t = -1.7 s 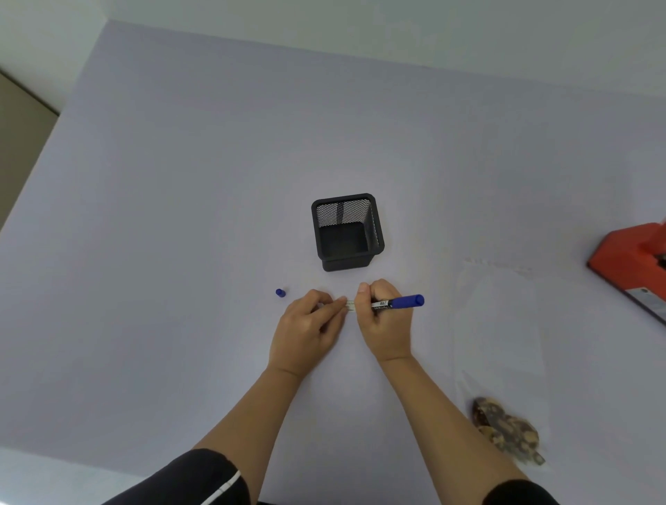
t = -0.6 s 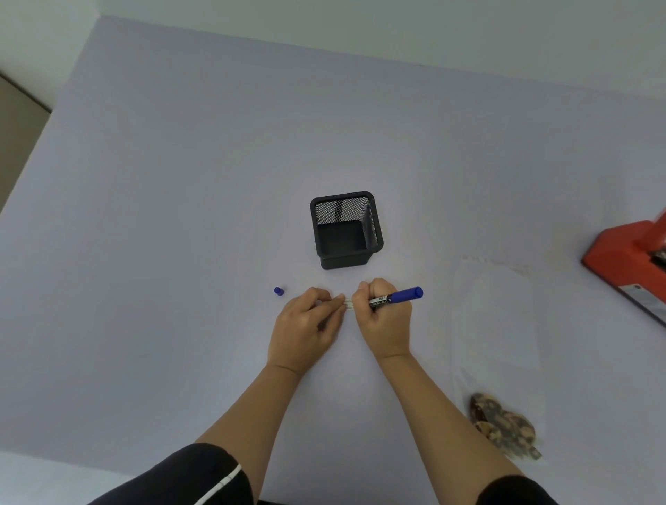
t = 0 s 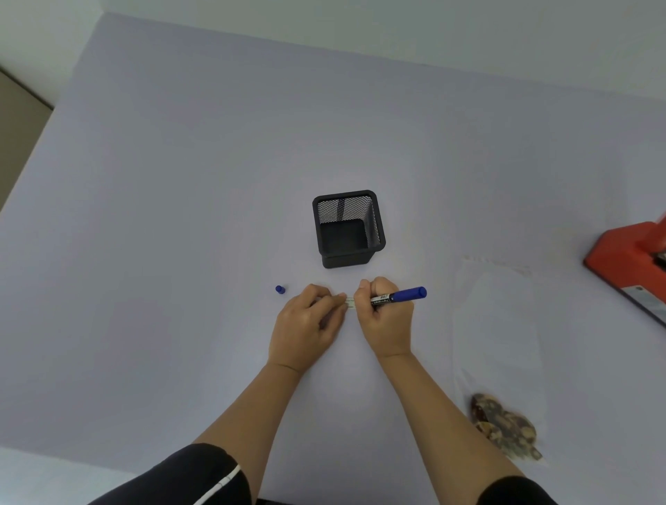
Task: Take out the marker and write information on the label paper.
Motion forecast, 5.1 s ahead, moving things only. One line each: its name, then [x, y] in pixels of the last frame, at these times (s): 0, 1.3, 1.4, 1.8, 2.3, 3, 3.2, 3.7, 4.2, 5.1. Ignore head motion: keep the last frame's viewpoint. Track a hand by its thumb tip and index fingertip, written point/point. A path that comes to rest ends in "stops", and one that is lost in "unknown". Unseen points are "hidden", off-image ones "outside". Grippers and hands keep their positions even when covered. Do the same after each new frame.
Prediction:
blue marker pen: [393, 297] [392, 302] [393, 302] [390, 306] [390, 304] [386, 306] [387, 307] [388, 304] [388, 306] [414, 294]
right hand: [366, 281]/[369, 303] [366, 282]/[370, 305] [366, 281]/[372, 305] [363, 283]/[367, 304] [363, 283]/[366, 305] [362, 284]/[367, 307] [362, 283]/[366, 306] [362, 283]/[368, 305] [362, 284]/[366, 306] [384, 271]/[383, 299]

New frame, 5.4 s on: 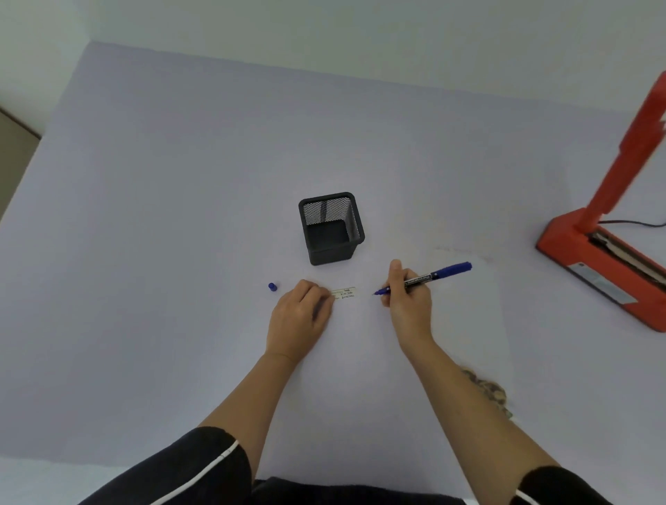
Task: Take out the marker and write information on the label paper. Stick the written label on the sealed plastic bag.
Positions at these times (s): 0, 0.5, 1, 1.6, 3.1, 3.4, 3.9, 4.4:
blue marker pen: [424, 279] [436, 272] [447, 269] [445, 272] [341, 216] stops
small blue marker cap: [273, 286] [297, 281] [336, 272] [370, 278] hidden hidden hidden hidden
left hand: [329, 296]/[325, 297] [291, 285]/[285, 272] [329, 277]/[337, 263] [358, 278]/[368, 272] [306, 216]/[293, 204] [312, 280]/[309, 273] [337, 296]/[336, 298] [337, 298]/[337, 275]
right hand: [396, 260]/[387, 289] [417, 259]/[409, 266] [426, 256]/[436, 263] [413, 261]/[417, 266] [365, 193]/[385, 164] [370, 284]/[364, 268] [352, 293]/[349, 290] [366, 286]/[361, 277]

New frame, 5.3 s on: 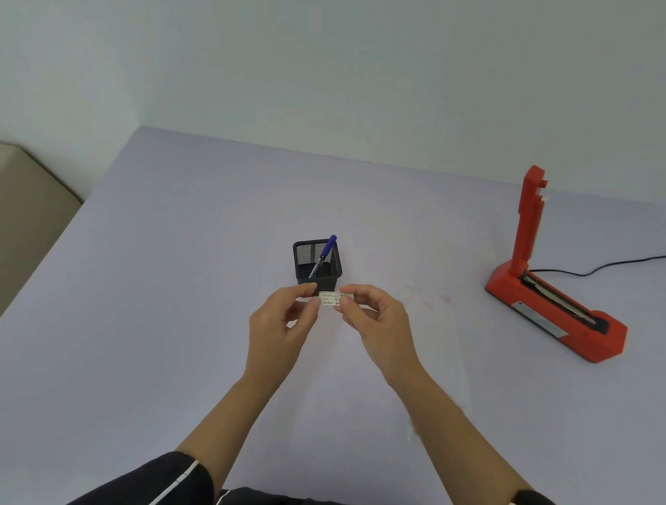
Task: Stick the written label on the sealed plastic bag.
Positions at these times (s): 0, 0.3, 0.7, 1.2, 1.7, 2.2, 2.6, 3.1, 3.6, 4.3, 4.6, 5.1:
small written label: [331, 299] [330, 296] [332, 293] [331, 293] [333, 296] [335, 301] [338, 308] [287, 325] [332, 336] [437, 336] stops
left hand: [313, 301]/[316, 289] [315, 302]/[314, 288] [317, 302]/[316, 287] [317, 292]/[320, 287] [314, 294]/[316, 291] [316, 297]/[325, 300] [316, 300]/[326, 302] [266, 322]/[273, 324] [318, 331]/[325, 333] [420, 332]/[427, 335] [417, 331]/[419, 336] [418, 332]/[419, 335]
right hand: [342, 297]/[337, 289] [341, 295]/[335, 286] [340, 290]/[336, 283] [339, 292]/[335, 284] [341, 293]/[337, 285] [344, 299]/[339, 291] [341, 319]/[341, 302] [333, 328]/[332, 317] [372, 329]/[369, 313] [447, 357]/[449, 332] [449, 356]/[447, 334] [451, 358]/[440, 341]

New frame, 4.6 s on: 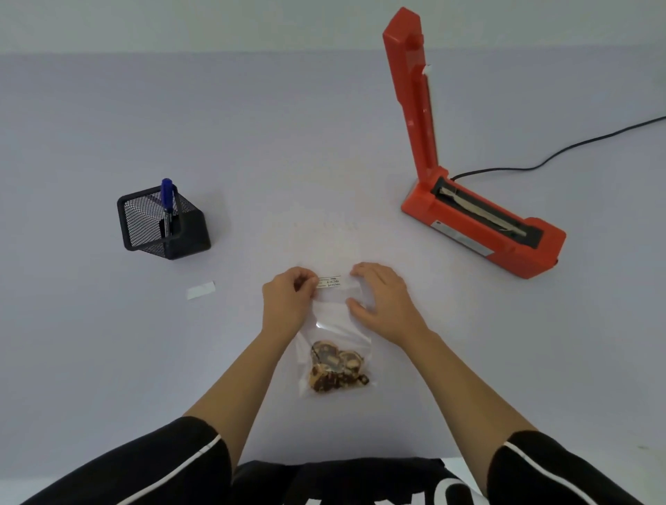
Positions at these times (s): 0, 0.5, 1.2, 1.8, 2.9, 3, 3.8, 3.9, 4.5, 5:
small written label: [329, 282] [330, 282] [329, 283] [329, 283] [329, 283] [329, 283] [324, 254] [319, 223] [301, 108] [304, 99]
clear plastic bag of dried pieces: [334, 322] [334, 322] [334, 322] [334, 322] [334, 322] [334, 322] [324, 292] [316, 265] [299, 148] [302, 137]
left hand: [312, 276]/[317, 280] [314, 277]/[317, 279] [333, 301]/[329, 278] [316, 295]/[309, 267] [327, 305]/[311, 273] [324, 302]/[301, 268] [286, 252]/[289, 258] [279, 224]/[284, 233] [267, 112]/[270, 124] [268, 99]/[268, 106]
right hand: [351, 299]/[351, 272] [354, 300]/[346, 281] [352, 300]/[346, 283] [353, 298]/[347, 273] [347, 305]/[348, 269] [349, 302]/[352, 265] [310, 340]/[361, 282] [301, 312]/[354, 256] [284, 169]/[337, 135] [288, 158]/[336, 129]

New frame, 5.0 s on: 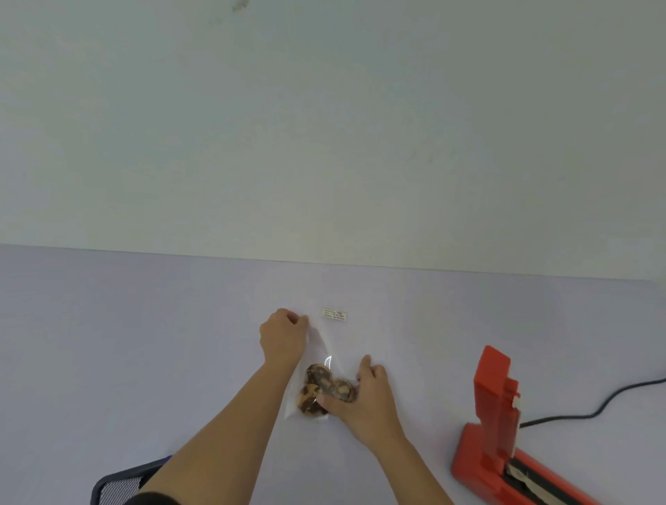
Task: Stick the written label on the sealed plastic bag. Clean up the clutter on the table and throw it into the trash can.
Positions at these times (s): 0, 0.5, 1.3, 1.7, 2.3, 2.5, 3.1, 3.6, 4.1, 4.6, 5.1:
blue marker pen: hidden hidden [239, 366] [282, 265] [280, 252] stops
black mesh pen holder: [125, 487] [125, 487] [232, 379] [274, 279] [275, 254] stops
left hand: [298, 315]/[297, 322] [236, 364]/[231, 343] [253, 405]/[215, 348] [296, 285]/[263, 253] [297, 282]/[257, 255] [255, 416]/[247, 383] outside outside outside outside outside
right hand: [315, 393]/[366, 350] [320, 388]/[370, 344] [302, 491]/[317, 432] [302, 491]/[316, 434] [302, 491]/[316, 435] [303, 491]/[317, 434] [301, 489]/[316, 434] outside outside outside outside

